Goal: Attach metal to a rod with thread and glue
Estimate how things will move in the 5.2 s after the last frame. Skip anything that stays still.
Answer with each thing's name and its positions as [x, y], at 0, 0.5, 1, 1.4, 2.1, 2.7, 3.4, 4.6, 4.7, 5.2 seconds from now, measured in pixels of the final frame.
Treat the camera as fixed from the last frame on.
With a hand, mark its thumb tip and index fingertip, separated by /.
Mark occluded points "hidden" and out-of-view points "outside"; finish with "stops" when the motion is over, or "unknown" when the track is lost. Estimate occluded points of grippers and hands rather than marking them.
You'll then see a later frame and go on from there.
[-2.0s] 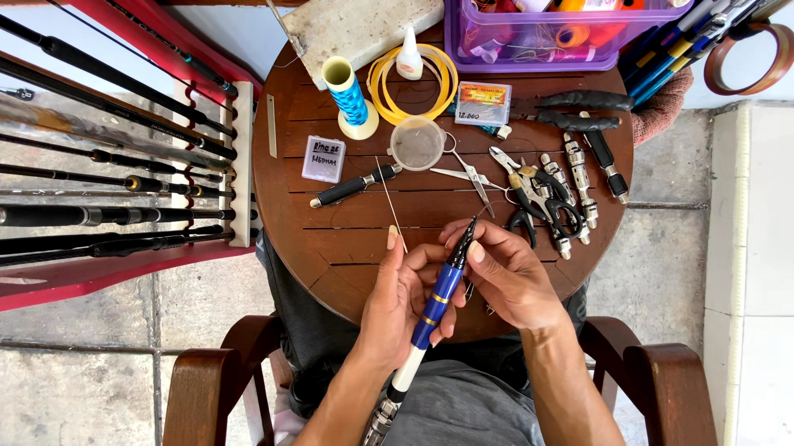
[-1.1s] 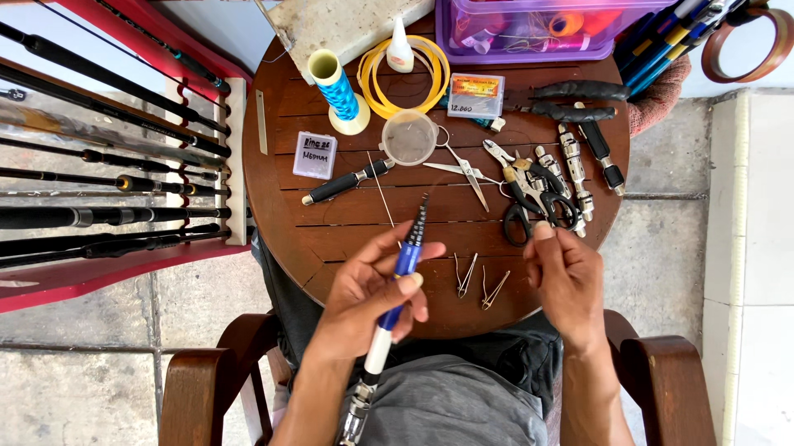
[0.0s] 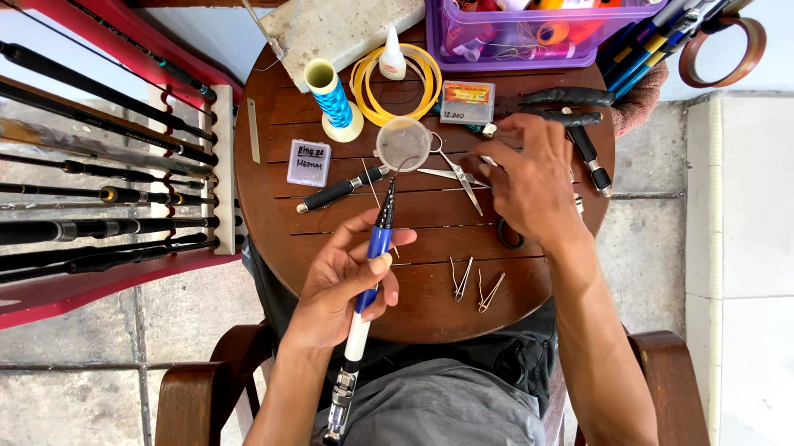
blue and white telescopic fishing rod: [367, 295] [368, 294] [363, 296] [389, 316] [418, 301] [424, 292] [376, 275] [405, 286] [403, 285] [421, 295]
tiny metal rod tip swivel: hidden hidden hidden hidden [497, 302] [478, 295] [486, 329] [448, 292] [450, 288] hidden
left hand: [384, 266]/[383, 217] [386, 267]/[385, 218] [378, 266]/[378, 218] [405, 284]/[411, 233] [451, 298]/[455, 252] [466, 297]/[459, 262] [413, 276]/[412, 244] [444, 283]/[420, 241] [441, 283]/[416, 241] [461, 302]/[418, 220]
right hand: [492, 164]/[478, 150] [458, 167]/[461, 159] [473, 169]/[474, 174] [512, 253]/[507, 259] [510, 299]/[507, 301] [487, 295]/[485, 302] [498, 327]/[487, 333] [449, 302]/[442, 288] [457, 297]/[455, 300] [474, 284]/[448, 273]

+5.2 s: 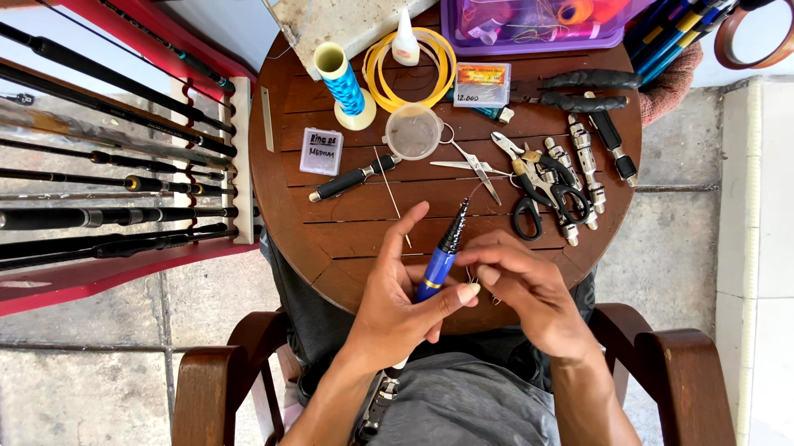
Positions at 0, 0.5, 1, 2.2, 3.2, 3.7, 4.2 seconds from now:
blue and white telescopic fishing rod: [431, 282] [424, 285] [416, 280] [369, 252] [367, 200] [400, 232] [375, 250]
tiny metal rod tip swivel: hidden hidden hidden [523, 283] [522, 271] [513, 270] [499, 280]
left hand: [471, 289]/[429, 206] [460, 299]/[439, 205] [455, 290]/[440, 209] [385, 259]/[395, 222] [392, 226]/[391, 156] [417, 251]/[425, 199] [390, 262]/[397, 217]
right hand: [485, 272]/[459, 260] [470, 299]/[457, 282] [507, 293]/[501, 301] [538, 284]/[532, 280] [535, 280]/[527, 277] [527, 279]/[519, 276] [512, 284]/[504, 281]

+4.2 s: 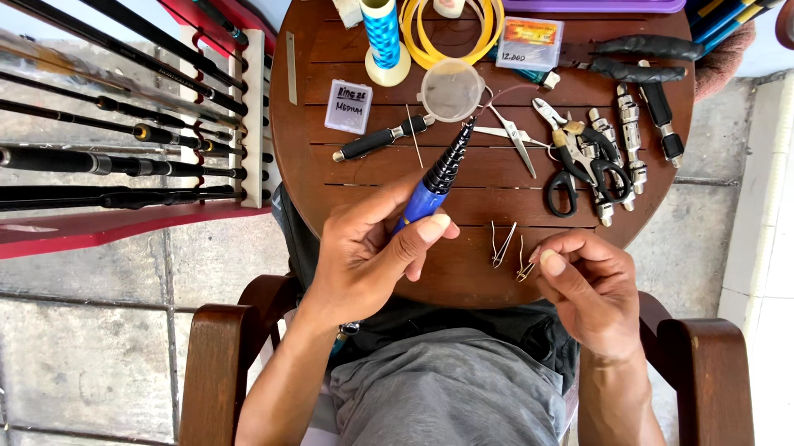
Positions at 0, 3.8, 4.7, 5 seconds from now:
blue and white telescopic fishing rod: [419, 209] [230, 92] [323, 196] [380, 228]
tiny metal rod tip swivel: [536, 254] hidden [570, 305] [553, 299]
left hand: [437, 222]/[444, 175] outside [334, 209]/[344, 158] [394, 247]/[402, 200]
right hand: [550, 259]/[540, 255] [392, 375]/[377, 327] [580, 315]/[583, 308] [564, 312]/[566, 300]

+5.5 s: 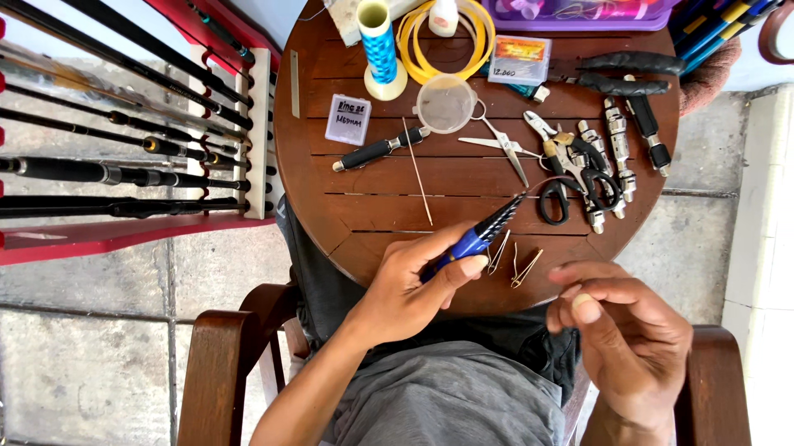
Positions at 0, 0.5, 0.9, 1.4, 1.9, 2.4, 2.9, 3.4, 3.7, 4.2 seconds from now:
blue and white telescopic fishing rod: [462, 250] [450, 234] [431, 230] [387, 231] [351, 222] [445, 266] [458, 267] [462, 270] [469, 270] [471, 259]
tiny metal rod tip swivel: [571, 292] [540, 285] [522, 293] [514, 289] [506, 293] [527, 293] [524, 281] [514, 282] [506, 270] [558, 234]
left hand: [476, 264]/[492, 232] [454, 252]/[473, 221] [433, 245]/[449, 207] [395, 252]/[405, 196] [355, 245]/[374, 188] [476, 279]/[486, 240] [504, 276]/[474, 293] [505, 272]/[458, 294] [499, 272]/[491, 283] [503, 261]/[495, 245]
right hand: [583, 308]/[578, 296] [552, 295]/[549, 286] [531, 300]/[533, 287] [526, 297]/[527, 286] [518, 298]/[516, 289] [535, 300]/[536, 289] [532, 287]/[530, 288] [522, 290]/[515, 288] [514, 280]/[506, 278] [574, 244]/[569, 233]

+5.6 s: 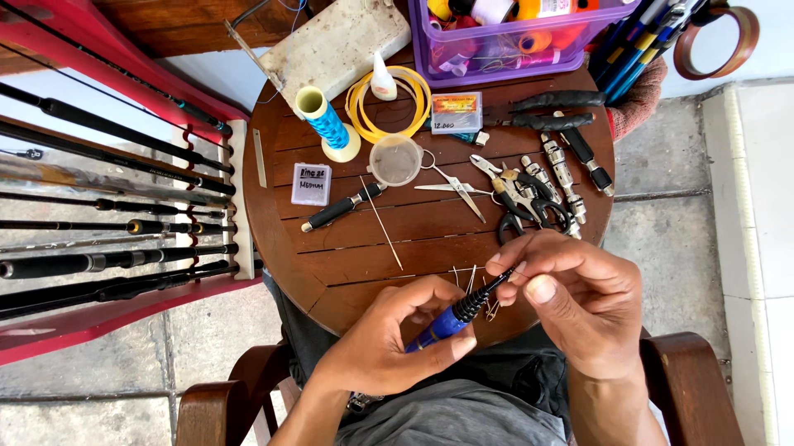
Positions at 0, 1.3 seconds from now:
blue and white telescopic fishing rod: [438, 330] [465, 276]
tiny metal rod tip swivel: [520, 270] [544, 260]
left hand: [472, 342]/[471, 320] [491, 278]/[493, 266]
right hand: [535, 285]/[519, 279] [567, 269]/[551, 264]

